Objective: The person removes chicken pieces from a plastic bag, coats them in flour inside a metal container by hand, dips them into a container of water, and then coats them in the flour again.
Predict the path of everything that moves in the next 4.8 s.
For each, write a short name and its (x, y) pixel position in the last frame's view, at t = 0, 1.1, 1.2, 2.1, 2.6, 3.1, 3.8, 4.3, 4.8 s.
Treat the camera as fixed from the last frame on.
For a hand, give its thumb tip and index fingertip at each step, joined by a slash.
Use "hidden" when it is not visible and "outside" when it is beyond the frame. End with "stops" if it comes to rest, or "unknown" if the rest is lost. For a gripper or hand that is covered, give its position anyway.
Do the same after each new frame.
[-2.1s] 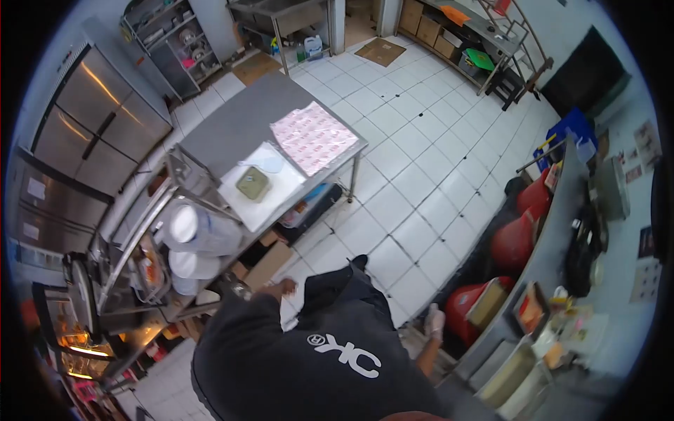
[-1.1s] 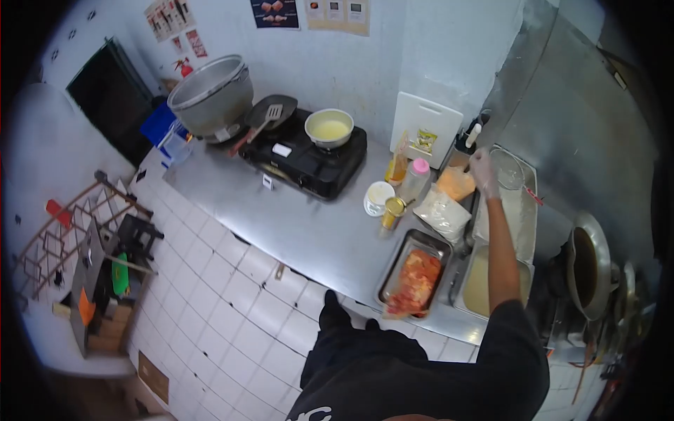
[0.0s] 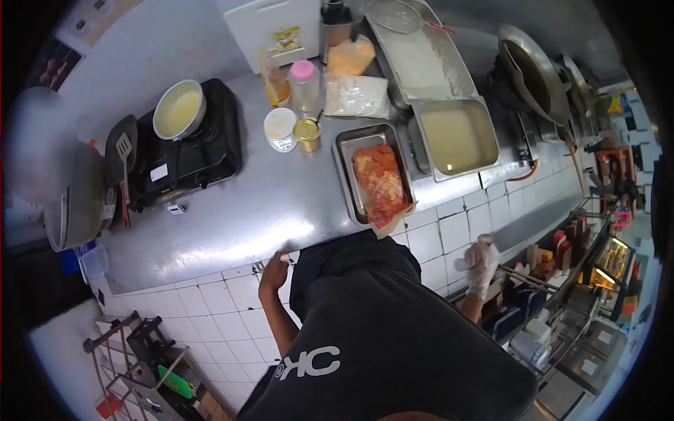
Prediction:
white-handled kitchen knife: (474, 256) (428, 223) (424, 219) (416, 219) (469, 97) (385, 33) (332, 2) stops
red and clear plastic bag: (381, 187) (402, 169) (403, 171) (414, 191) (406, 195) (402, 200) (391, 195) (390, 191) (388, 185)
left hand: (284, 263)/(286, 253) (416, 155)/(407, 158) (418, 160)/(409, 165) (435, 190)/(426, 194) (407, 182)/(405, 190) (402, 192)/(401, 194) (389, 185)/(386, 186) (390, 180)/(384, 184) (394, 190)/(386, 185)
right hand: (487, 234)/(484, 237) (447, 258)/(453, 260) (446, 255)/(453, 259) (437, 250)/(447, 254) (483, 151)/(490, 157) (402, 45)/(414, 52) outside (409, 201)/(409, 194) (393, 214)/(401, 205)

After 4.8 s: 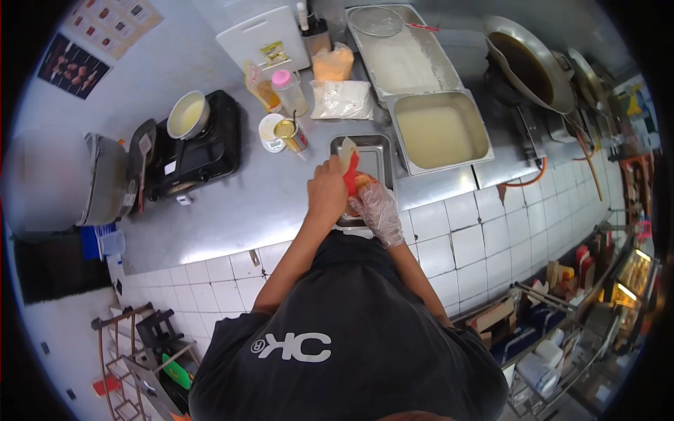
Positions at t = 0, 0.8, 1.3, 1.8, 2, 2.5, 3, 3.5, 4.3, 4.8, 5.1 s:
red and clear plastic bag: (353, 176) (347, 175) (363, 164) (361, 153) (351, 152) (348, 150) stops
marinated chicken piece: hidden hidden hidden hidden hidden (369, 163) (364, 106) (406, 55) (406, 62) stops
left hand: (344, 174)/(338, 170) (318, 140)/(319, 149) (359, 143)/(366, 153) (344, 131)/(355, 141) (332, 129)/(345, 135) (315, 132)/(331, 133) (305, 133)/(322, 130) (310, 130)/(328, 130) (316, 127)/(333, 129) stops
right hand: (354, 202)/(362, 193) (374, 209)/(385, 209) (373, 197)/(364, 191) (362, 196)/(353, 191) (366, 187)/(363, 189) (378, 177)/(363, 172) (359, 113)/(351, 103) (408, 56)/(399, 43) (370, 180)/(364, 177) (362, 177)/(360, 172) (354, 181)/(346, 173)

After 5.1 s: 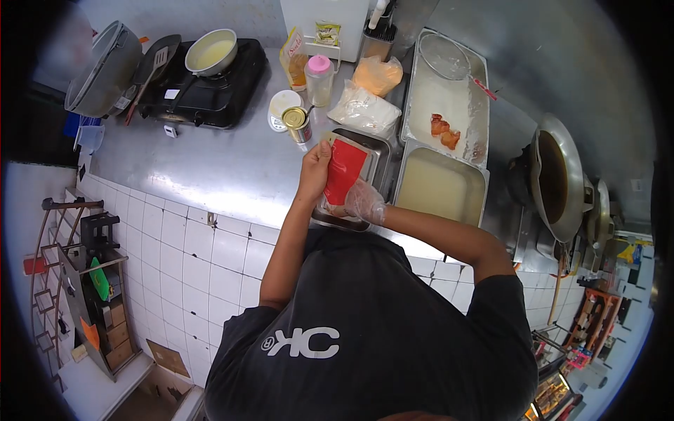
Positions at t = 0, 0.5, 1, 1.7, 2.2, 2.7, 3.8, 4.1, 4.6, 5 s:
marinated chicken piece: hidden (354, 207) (405, 160) (422, 130) stops
left hand: (326, 142)/(340, 153) (321, 144)/(336, 154) (309, 142)/(328, 148) (326, 145)/(342, 156) (332, 145)/(347, 156) (309, 138)/(327, 146) (315, 143)/(332, 154) (321, 146)/(336, 157) (318, 147)/(330, 159) (321, 149)/(333, 163)
right hand: (334, 205)/(330, 193) (349, 209)/(349, 205) (401, 169)/(396, 158) (335, 208)/(332, 203) (336, 205)/(334, 201) (338, 204)/(341, 196) (373, 175)/(362, 169) (337, 206)/(338, 206) (338, 209)/(342, 208) (347, 209)/(352, 206)

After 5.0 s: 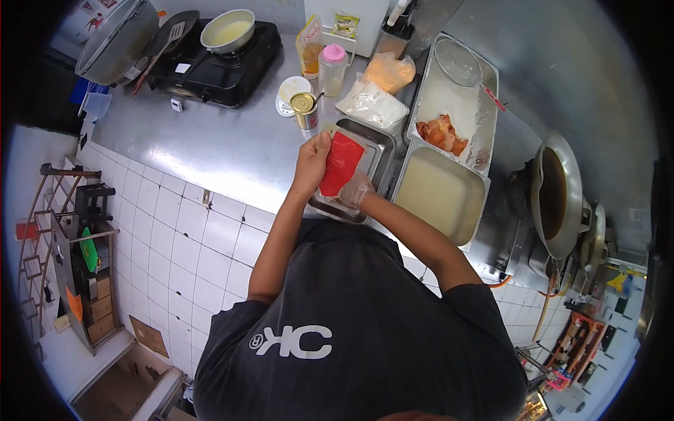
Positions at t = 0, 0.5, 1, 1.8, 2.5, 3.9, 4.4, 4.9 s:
red and clear plastic bag: (341, 171) (349, 172) (364, 155) (392, 167) (382, 166) (333, 160) stops
marinated chicken piece: hidden hidden (341, 179) (356, 179) (350, 177) (435, 115) stops
left hand: (326, 133)/(338, 149) (339, 138)/(345, 153) (323, 188)/(322, 169) (336, 178)/(332, 173) (330, 174)/(326, 175) (302, 171)/(297, 156) (392, 165)/(398, 160) (486, 91)/(486, 95)
right hand: (345, 200)/(350, 198) (331, 183)/(326, 171) (349, 185)/(339, 171) (367, 179)/(361, 166) (361, 175)/(355, 165) (445, 166)/(427, 135) (532, 171)/(515, 132) (507, 197)/(499, 188)

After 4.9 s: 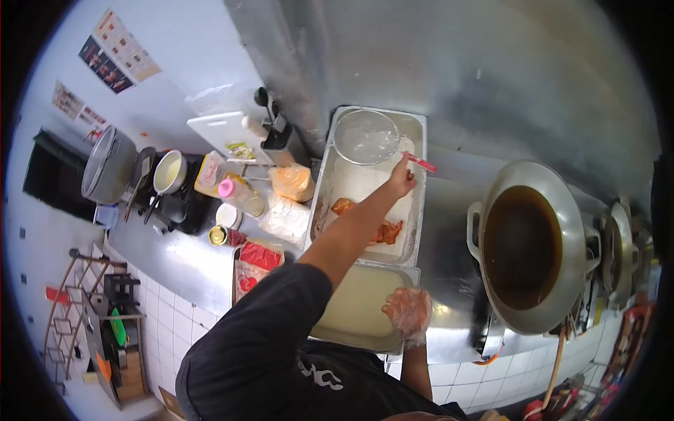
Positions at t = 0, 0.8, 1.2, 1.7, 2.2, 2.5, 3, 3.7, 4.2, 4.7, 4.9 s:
mesh strainer with red handle: (366, 137) (244, 278) (252, 279) stops
left hand: (407, 154)/(411, 158) (240, 327)/(247, 332) (247, 323)/(247, 319) (337, 346)/(343, 337) (340, 338)/(339, 328) (340, 337)/(336, 331) (340, 337)/(335, 330) (340, 338)/(334, 333) (338, 340)/(335, 334) (338, 336)/(332, 333) (338, 335)/(333, 332)
right hand: (429, 293)/(409, 289) (394, 314)/(381, 306) (372, 313)/(355, 307) (375, 193)/(371, 188) (356, 157)/(353, 156) (349, 185)/(349, 189) (352, 132)/(351, 132) (357, 168)/(357, 172) (383, 146)/(380, 148) (366, 199)/(369, 203) (361, 206)/(364, 208)

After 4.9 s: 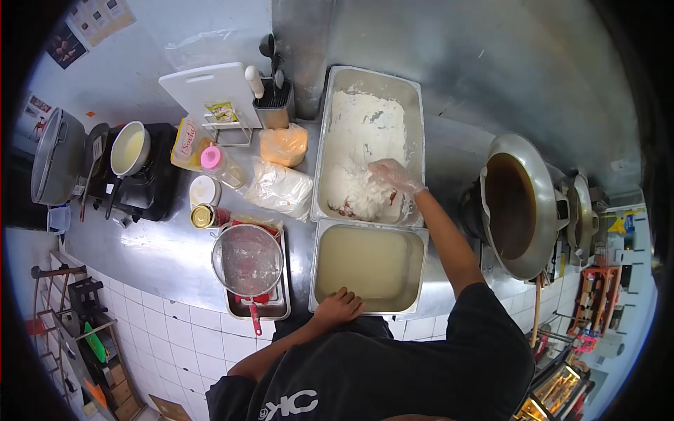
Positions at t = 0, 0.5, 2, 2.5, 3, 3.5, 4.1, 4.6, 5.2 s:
left hand: (361, 303)/(355, 301) (362, 306)/(354, 301) (364, 317)/(357, 299) (364, 320)/(355, 305) (357, 316)/(345, 304) stops
right hand: (370, 168)/(368, 170) (385, 124)/(384, 126) (365, 201)/(374, 171) (377, 175)/(382, 173) (368, 217)/(382, 195) (386, 173)/(376, 174) (343, 188)/(340, 174) (385, 144)/(390, 135) (379, 153)/(384, 155)

